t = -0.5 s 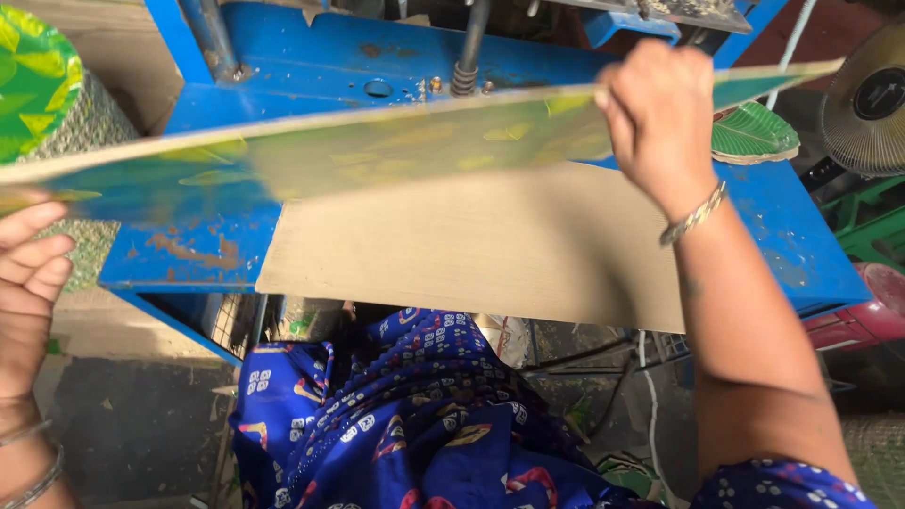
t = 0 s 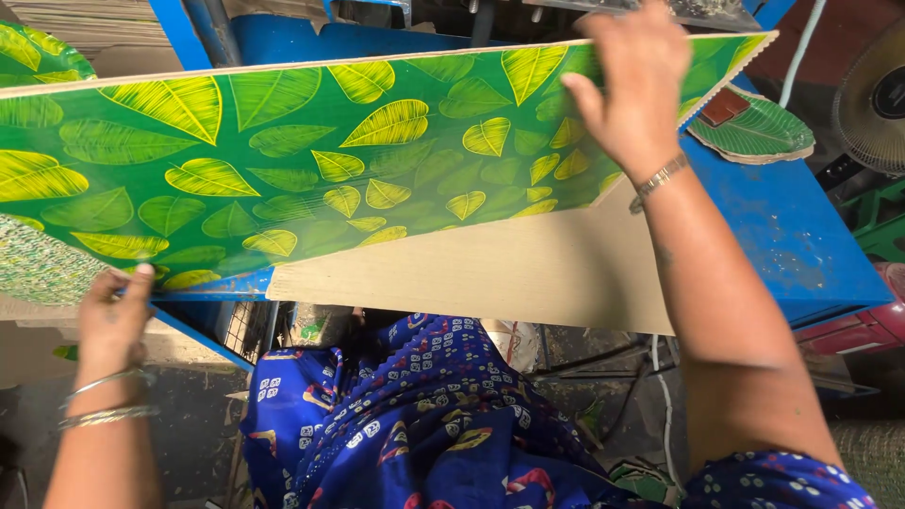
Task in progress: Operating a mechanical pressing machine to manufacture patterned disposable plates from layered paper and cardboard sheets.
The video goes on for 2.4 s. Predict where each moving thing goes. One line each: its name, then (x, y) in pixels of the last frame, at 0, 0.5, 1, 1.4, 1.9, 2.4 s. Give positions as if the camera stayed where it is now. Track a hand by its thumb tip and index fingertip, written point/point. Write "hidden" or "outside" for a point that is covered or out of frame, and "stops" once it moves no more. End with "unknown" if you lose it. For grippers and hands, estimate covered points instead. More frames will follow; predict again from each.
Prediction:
green leaf-patterned sheet: (375, 156) (379, 163) (442, 230) (513, 261) (504, 249) (504, 249)
left hand: (142, 268)/(135, 277) (159, 274)/(149, 264) (216, 339)/(198, 320) (309, 312)/(281, 282) (371, 118)/(356, 73) (466, 11)/(447, 7)
right hand: (572, 84)/(588, 46) (607, 202)/(614, 193) (710, 304)/(713, 300) (745, 329)/(754, 328) (705, 199)/(726, 188) (623, 44)/(626, 39)

